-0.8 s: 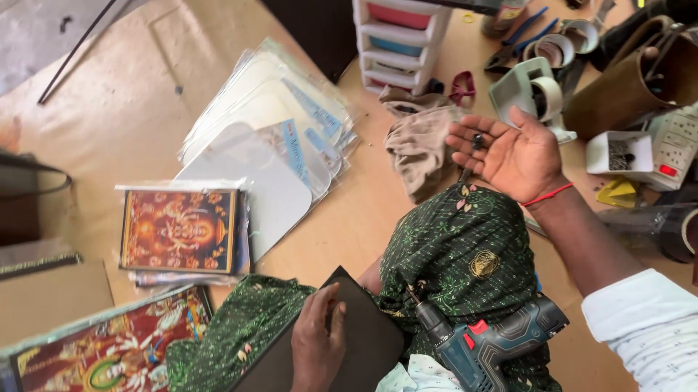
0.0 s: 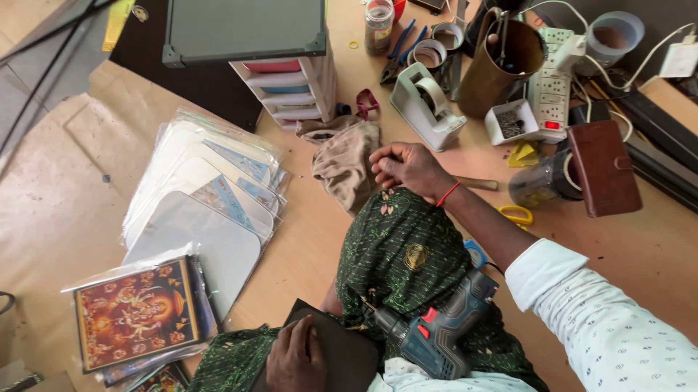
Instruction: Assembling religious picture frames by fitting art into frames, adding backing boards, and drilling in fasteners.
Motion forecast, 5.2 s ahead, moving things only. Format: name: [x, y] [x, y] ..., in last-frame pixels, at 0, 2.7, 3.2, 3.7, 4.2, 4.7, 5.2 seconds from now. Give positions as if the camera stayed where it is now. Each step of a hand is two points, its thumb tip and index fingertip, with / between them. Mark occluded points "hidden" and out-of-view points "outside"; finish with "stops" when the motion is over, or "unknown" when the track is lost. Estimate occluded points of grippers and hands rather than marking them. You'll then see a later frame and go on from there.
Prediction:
black-backed deity picture frame: [327, 354] hidden [300, 320] outside outside stops
right hand: [380, 165]/[372, 165] [413, 20]/outside [409, 111]/[404, 101] [404, 195]/[395, 192] [340, 280]/[326, 265] [339, 298]/[334, 283] [338, 300]/[330, 286]

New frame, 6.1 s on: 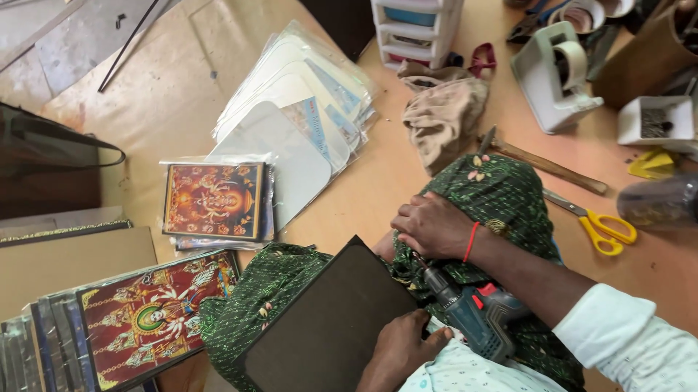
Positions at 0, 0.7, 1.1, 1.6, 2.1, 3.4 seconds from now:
left hand: [452, 332]/[423, 336] [302, 244]/[298, 227] [260, 220]/[261, 215] [249, 221]/[258, 215] [257, 221]/[257, 215] [277, 221]/[273, 217]
right hand: [404, 242]/[402, 229] [399, 127]/[395, 123] [391, 129]/[392, 125] [384, 108]/[383, 110] [395, 139]/[397, 137] [409, 97]/[405, 95]

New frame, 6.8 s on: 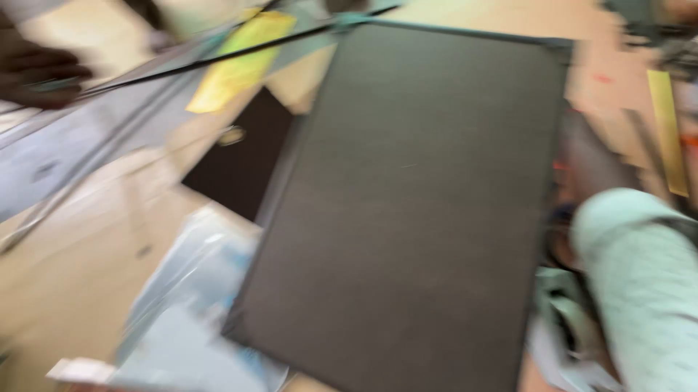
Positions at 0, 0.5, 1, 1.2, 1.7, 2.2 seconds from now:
bunch of small metal fasteners: hidden hidden hidden [118, 241] [248, 328] [318, 375]

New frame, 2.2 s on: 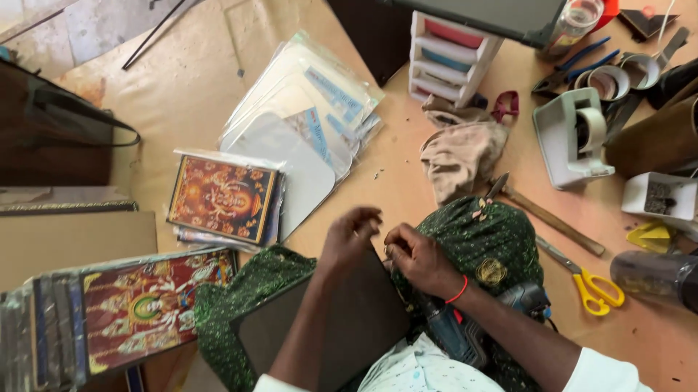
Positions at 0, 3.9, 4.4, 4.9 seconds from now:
metal ring hanger: [387, 250] outside outside outside
left hand: [375, 222]/[377, 213] outside outside outside
right hand: [387, 250]/[389, 250] [347, 358]/[329, 348] outside outside

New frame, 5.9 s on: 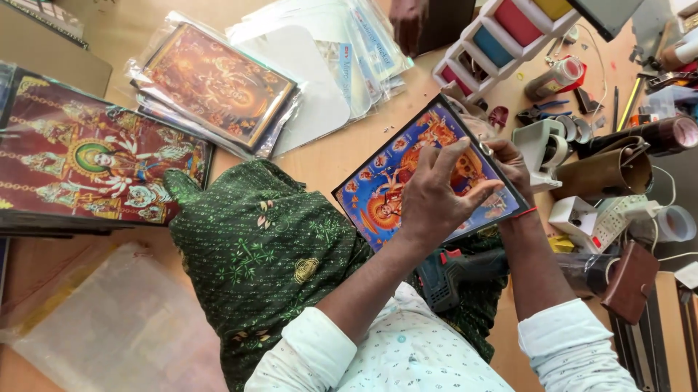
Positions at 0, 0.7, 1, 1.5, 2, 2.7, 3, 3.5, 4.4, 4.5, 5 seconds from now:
black-backed deity picture frame: [433, 180] [415, 184] [422, 190] [448, 215] [354, 276] [303, 266] [300, 268] [306, 255] [309, 250] [309, 253] [302, 245]
metal ring hanger: [485, 148] [478, 149] [481, 158] hidden hidden [207, 215] [217, 238] [230, 175] [241, 207] [243, 211] [251, 234]
left hand: [500, 189]/[463, 142] [477, 197]/[457, 153] [403, 198]/[384, 175] [319, 206]/[315, 193] [235, 253]/[232, 243] [219, 284]/[221, 284] [226, 288]/[215, 282] [239, 297]/[232, 288] [236, 296]/[238, 284] [232, 295]/[237, 283] [258, 253]/[251, 239]
right hand: [492, 152]/[485, 147] [494, 150]/[482, 146] [484, 175]/[479, 164] [562, 225]/[553, 219] [462, 225]/[458, 216] [214, 207]/[214, 202] [221, 254]/[215, 244] [281, 150]/[280, 149] [296, 166]/[293, 164] [295, 158]/[292, 155] [250, 237]/[248, 221]

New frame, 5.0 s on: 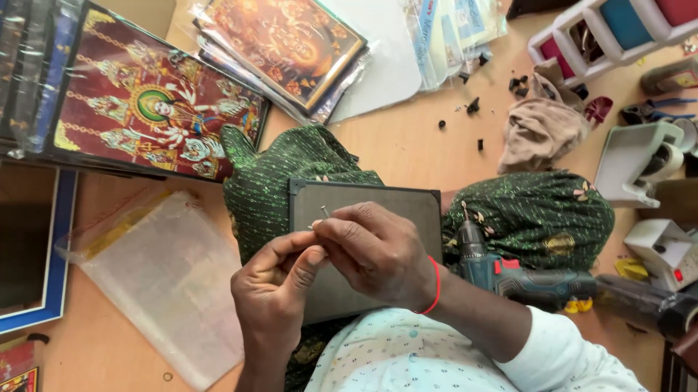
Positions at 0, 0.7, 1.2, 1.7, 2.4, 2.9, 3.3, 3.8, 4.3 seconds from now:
black-backed deity picture frame: [365, 250] [365, 250] [365, 250] [365, 250] [365, 250] [365, 250] [365, 250] [356, 234] [564, 218]
metal ring hanger: [315, 225] [392, 224] [432, 224] [454, 205] [440, 217] [375, 250] [267, 265] [275, 258] [675, 203]
thin metal screw: [324, 211] [313, 228] [449, 192] [504, 199] [449, 195] [380, 225] [272, 241] [278, 241] hidden
left hand: [321, 252]/[315, 232] [284, 287]/[283, 285] [351, 245]/[347, 235] [442, 216]/[438, 212] [433, 217]/[436, 209] [364, 249]/[362, 241] [260, 264]/[257, 255] [272, 266]/[276, 239] [648, 295]/[645, 207]
right hand: [319, 239]/[322, 223] [331, 264]/[317, 243] [443, 193]/[444, 176] [494, 202]/[496, 183] [449, 221]/[445, 205] [384, 249]/[376, 239] [280, 268]/[271, 256] [285, 267]/[277, 254] [658, 218]/[647, 210]

